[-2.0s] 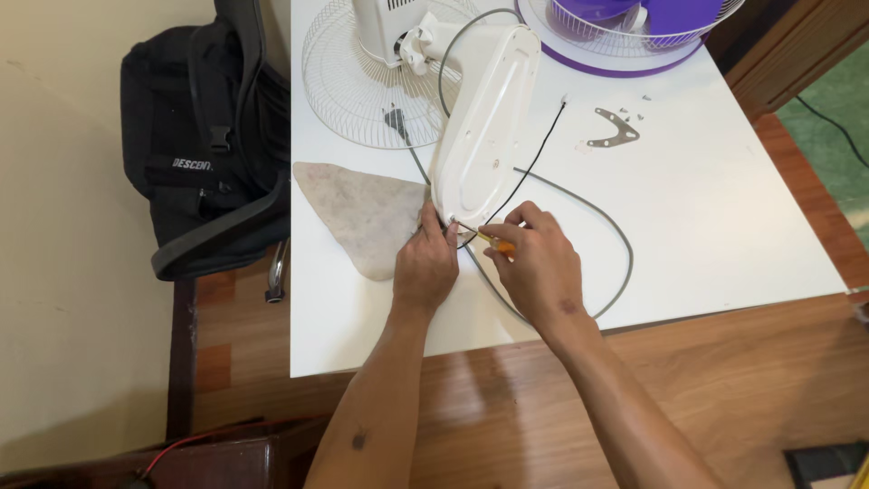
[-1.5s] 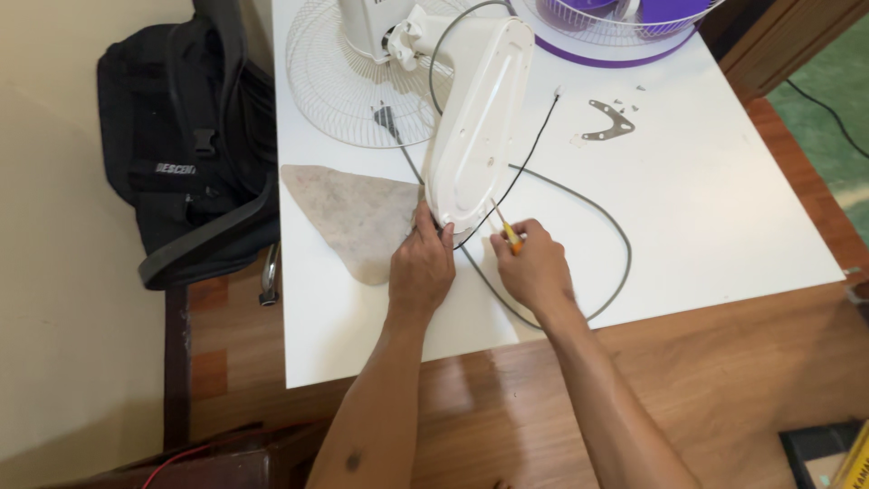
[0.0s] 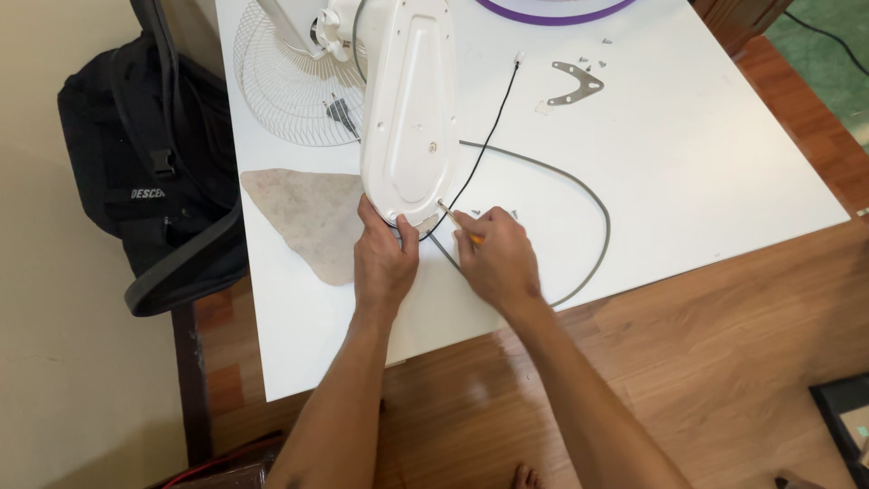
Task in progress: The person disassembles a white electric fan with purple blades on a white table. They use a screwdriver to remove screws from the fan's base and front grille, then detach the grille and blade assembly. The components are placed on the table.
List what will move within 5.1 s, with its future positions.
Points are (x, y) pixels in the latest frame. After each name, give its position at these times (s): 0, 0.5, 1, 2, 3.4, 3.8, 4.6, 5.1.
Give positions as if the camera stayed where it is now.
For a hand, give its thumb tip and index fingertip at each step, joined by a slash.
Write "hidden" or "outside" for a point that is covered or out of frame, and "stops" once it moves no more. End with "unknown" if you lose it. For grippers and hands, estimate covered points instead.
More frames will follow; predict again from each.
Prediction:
orange-handled screwdriver: (464, 230) (455, 216) (472, 217) (474, 219) (468, 214) (477, 211) (472, 205) (490, 203)
right hand: (458, 233)/(457, 217) (456, 230)/(468, 221) (469, 224)/(467, 196) (460, 212)/(485, 207) (468, 212)/(488, 203) (468, 214)/(480, 194) (465, 209)/(468, 194) (487, 204)/(491, 181)

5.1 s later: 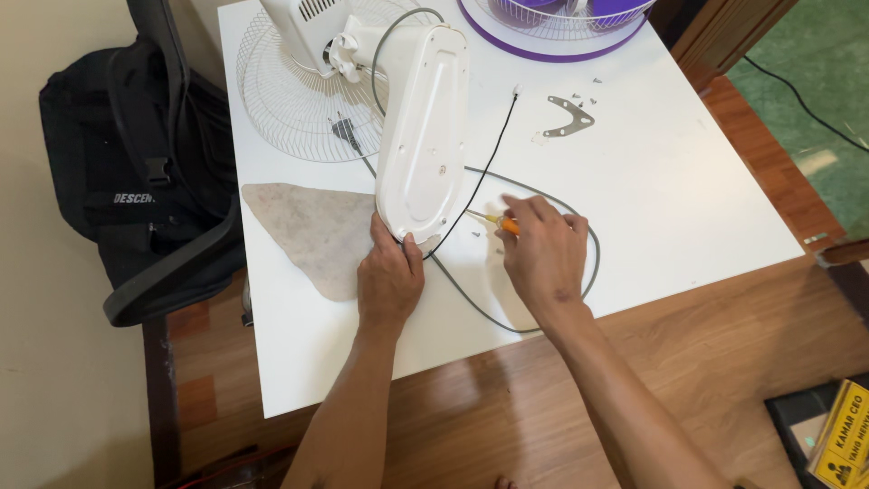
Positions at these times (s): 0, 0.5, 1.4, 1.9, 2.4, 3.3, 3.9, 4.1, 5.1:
orange-handled screwdriver: (501, 223) (474, 200) (473, 198) (488, 212) (511, 174) (476, 67) (475, 42) (497, 54) (699, 152)
white fan body with motor: (398, 88) (399, 93) (400, 96) (404, 95) (405, 112) (390, 75) (387, 76) (386, 79) (410, 107)
white oval base cover plate: (429, 133) (430, 138) (433, 140) (435, 144) (437, 163) (442, 170) (441, 177) (454, 191) (612, 216)
left hand: (409, 237)/(377, 212) (409, 239)/(376, 216) (412, 240)/(380, 215) (413, 239)/(381, 214) (408, 245)/(381, 214) (431, 65)/(439, 32) (428, 69)/(431, 42) (429, 68)/(435, 44) (610, 166)/(608, 135)
right hand: (498, 224)/(503, 202) (441, 223)/(466, 218) (448, 222)/(467, 217) (488, 232)/(498, 223) (487, 182)/(495, 184) (462, 69)/(471, 61) (462, 55)/(477, 45) (466, 79)/(485, 68) (675, 167)/(692, 163)

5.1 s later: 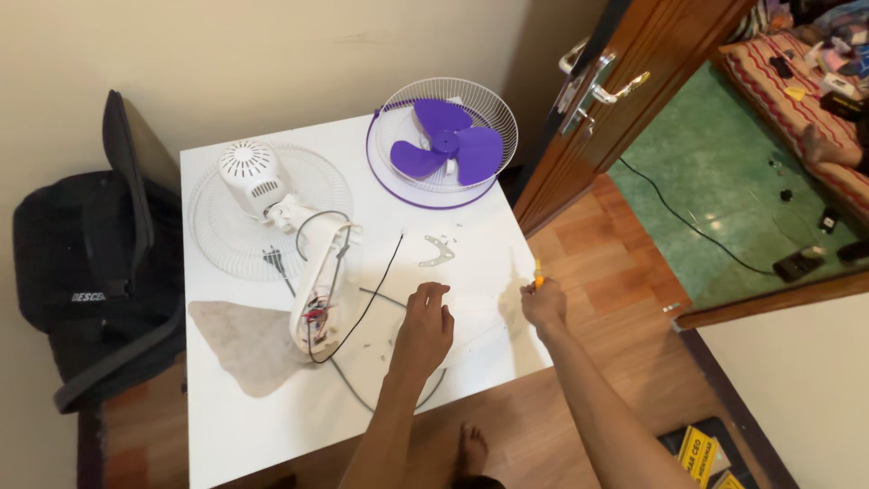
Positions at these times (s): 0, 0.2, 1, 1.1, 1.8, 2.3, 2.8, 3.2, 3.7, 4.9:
orange-handled screwdriver: (538, 276) (518, 248) (464, 182) (463, 175) (516, 117) (529, 104) (450, 143) (430, 165) (443, 188) (503, 118)
purple fan blade: (445, 143) (445, 143) (453, 139) (455, 145) (458, 138) (467, 117) (391, 179) (393, 225) (404, 264) (404, 264)
small white blade knob: hidden hidden hidden hidden (444, 191) (442, 185) (397, 252) hidden hidden (421, 286)
left hand: (445, 313)/(445, 291) (460, 293)/(457, 276) (443, 212)/(441, 211) (445, 207)/(443, 205) (469, 193)/(456, 178) (457, 172)/(454, 174) (412, 239)/(417, 247) (419, 258)/(417, 263) (424, 256)/(412, 256) (452, 209)/(440, 210)
right hand: (522, 286)/(534, 283) (508, 264)/(514, 265) (469, 188)/(473, 184) (473, 182)/(478, 179) (506, 133)/(514, 132) (514, 116)/(524, 119) (442, 158)/(452, 160) (432, 176)/(437, 178) (450, 195)/(456, 195) (512, 135)/(515, 121)

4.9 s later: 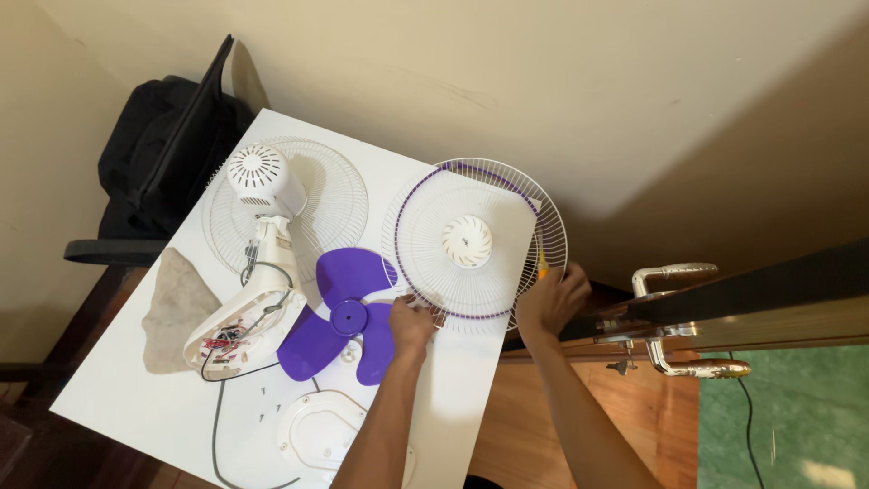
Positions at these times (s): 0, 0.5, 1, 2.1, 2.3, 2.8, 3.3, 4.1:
orange-handled screwdriver: (542, 262) (476, 255) (480, 357) (507, 427) (572, 434) (433, 429) (416, 426) (511, 400)
white wire front grille: (475, 246) (431, 299) (379, 398) (358, 473) (397, 453) (413, 458) (415, 451) (408, 446)
white round ribbed grille cap: (467, 242) (435, 283) (427, 369) (420, 404) stops
left hand: (422, 309)/(416, 298) (367, 360)/(366, 345) (324, 468)/(322, 450) outside outside outside outside (429, 455)/(416, 438)
right hand: (537, 287)/(552, 276) (456, 272)/(469, 282) (459, 374)/(473, 380) (482, 432)/(486, 444) (542, 423)/(541, 432) (424, 441)/(436, 437) (422, 439)/(425, 427) (502, 411)/(508, 411)

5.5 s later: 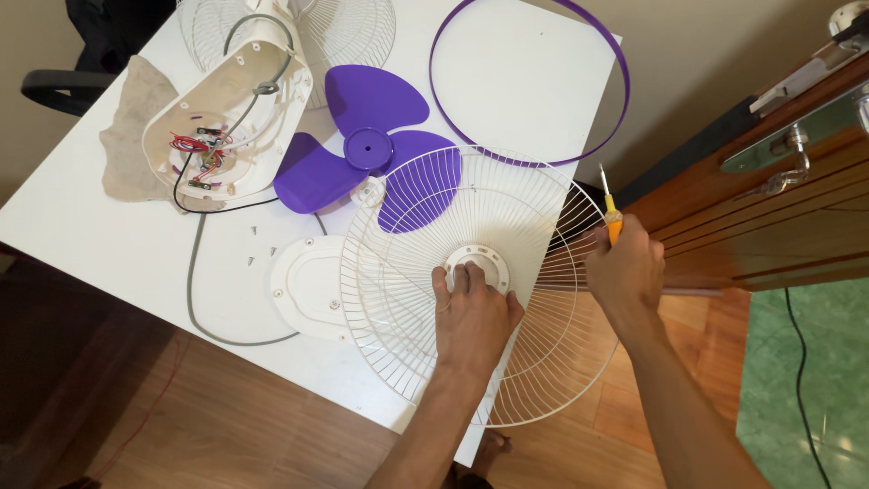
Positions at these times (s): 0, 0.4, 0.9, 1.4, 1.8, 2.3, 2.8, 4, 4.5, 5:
orange-handled screwdriver: (612, 217) (614, 220) (621, 228) (620, 238) (619, 240) (615, 238) (514, 243) (480, 249) (470, 220) (455, 238)
left hand: (511, 294)/(482, 295) (491, 303)/(481, 316) (475, 280)/(479, 300) (476, 279)/(479, 297) (480, 276)/(482, 294) (466, 274)/(484, 272) (411, 294)/(426, 279) (421, 314)/(439, 292) (432, 304)/(440, 296) (433, 303)/(440, 297)
right hand: (601, 233)/(611, 235) (602, 233)/(611, 236) (598, 237)/(614, 250) (603, 247)/(607, 258) (602, 246)/(608, 255) (596, 240)/(614, 255) (502, 262)/(514, 258) (464, 268)/(476, 261) (459, 253)/(467, 243) (455, 257)/(461, 250)

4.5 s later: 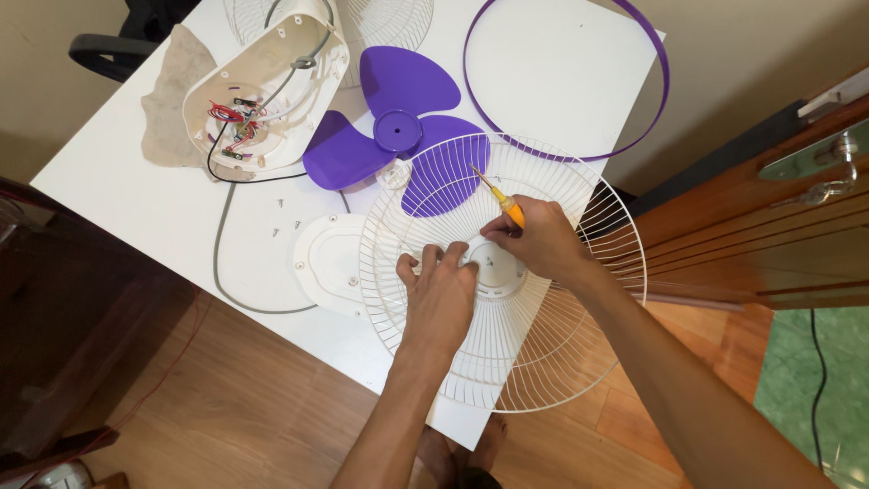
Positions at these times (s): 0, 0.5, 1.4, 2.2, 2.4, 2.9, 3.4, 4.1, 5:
orange-handled screwdriver: (506, 205) (490, 221) (495, 224) (491, 250) (496, 245) (486, 250) (481, 258) (475, 256) (477, 263)
left hand: (461, 284)/(469, 278) (463, 284)/(469, 279) (463, 284)/(469, 280) (446, 293)/(453, 294) (437, 297)/(445, 289) (398, 298)/(380, 258) (387, 298)/(374, 259) stops
right hand: (492, 237)/(501, 228) (488, 240)/(495, 234) (493, 242)/(501, 233) (492, 269)/(499, 245) (496, 268)/(507, 255) (477, 286)/(483, 273) (473, 284)/(479, 275) (468, 287)/(479, 276) (466, 290)/(476, 276)

